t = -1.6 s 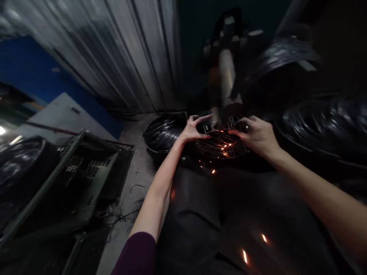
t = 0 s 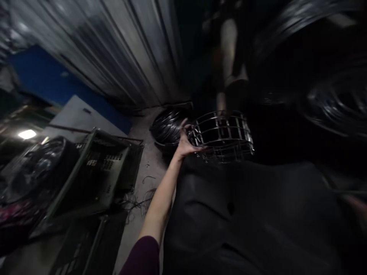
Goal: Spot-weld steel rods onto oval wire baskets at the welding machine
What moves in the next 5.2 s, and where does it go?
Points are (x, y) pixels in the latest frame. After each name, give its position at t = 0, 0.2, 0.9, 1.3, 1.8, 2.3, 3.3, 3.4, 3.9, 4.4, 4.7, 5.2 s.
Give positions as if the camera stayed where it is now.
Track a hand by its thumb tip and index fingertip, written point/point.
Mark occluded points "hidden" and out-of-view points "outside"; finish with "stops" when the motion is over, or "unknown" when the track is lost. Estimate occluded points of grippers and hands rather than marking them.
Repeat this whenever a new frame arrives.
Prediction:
oval wire basket: (221, 137) (225, 144) (231, 142) (230, 140) (229, 142) (226, 136) (225, 125) (224, 126) (221, 138) (228, 139) stops
left hand: (207, 149)/(185, 119) (213, 158)/(202, 126) (220, 159)/(218, 132) (219, 153)/(217, 127) (217, 150)/(217, 124) (216, 138)/(214, 115) (206, 141)/(190, 116) (206, 140)/(190, 116) (208, 158)/(202, 130) (220, 157)/(220, 129) (219, 154)/(220, 126) (219, 152)/(219, 123)

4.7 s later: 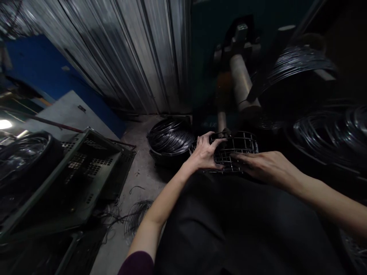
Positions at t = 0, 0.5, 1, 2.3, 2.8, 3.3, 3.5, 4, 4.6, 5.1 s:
oval wire basket: (227, 152) (227, 154) (222, 148) (206, 133) (226, 142) (224, 139) (224, 152) (236, 158) (232, 152) (230, 155)
short steel rod: hidden hidden hidden hidden hidden (256, 165) (219, 161) hidden hidden hidden
left hand: (224, 169)/(226, 141) (224, 167)/(225, 139) (222, 154)/(223, 129) (178, 156)/(173, 150) (209, 151)/(193, 126) (207, 150)/(196, 126) (208, 164)/(204, 141) (223, 172)/(221, 149) (225, 163)/(224, 140) (227, 160)/(223, 135)
right hand: (239, 161)/(230, 156) (242, 159)/(231, 153) (239, 145)/(240, 144) outside unknown

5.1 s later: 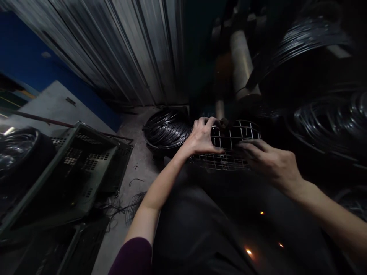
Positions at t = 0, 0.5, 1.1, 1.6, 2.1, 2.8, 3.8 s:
oval wire basket: (227, 145) (226, 137) (228, 128) (226, 135) (225, 144) (231, 144) (225, 136)
left hand: (222, 151)/(219, 125) (222, 139)/(217, 114) (212, 136)/(201, 101) (202, 146)/(190, 117) (213, 158)/(215, 133) (220, 156)/(221, 130) (220, 139)/(217, 116)
right hand: (243, 149)/(237, 143) (240, 133)/(241, 132) (286, 138)/(271, 136) (278, 188)/(269, 180) (221, 151)/(222, 144) (238, 152)/(226, 145) (239, 132)/(240, 131)

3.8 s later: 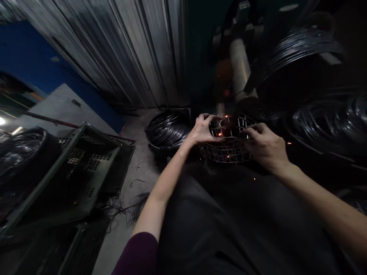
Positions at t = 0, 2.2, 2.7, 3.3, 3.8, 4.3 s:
oval wire basket: (228, 139) (225, 126) (224, 138) (228, 145) (230, 146) (229, 143)
left hand: (223, 142)/(220, 119) (205, 141)/(197, 111) (210, 144)/(196, 118) (221, 158)/(220, 138) (225, 161)/(224, 139) (226, 158)/(223, 135)
right hand: (241, 134)/(241, 134) outside unknown

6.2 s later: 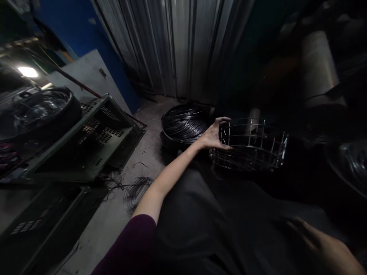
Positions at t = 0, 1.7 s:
oval wire basket: (249, 145) (252, 153)
left hand: (231, 149)/(230, 119) (251, 160)/(256, 136)

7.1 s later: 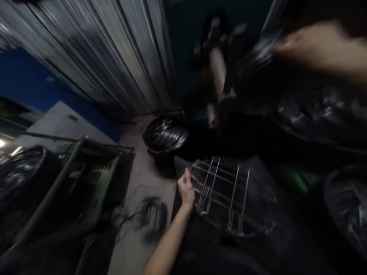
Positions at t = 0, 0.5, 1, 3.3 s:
left hand: (186, 171)/(194, 185) (184, 179)/(191, 168) (192, 172)/(195, 166) (158, 132)/(157, 131)

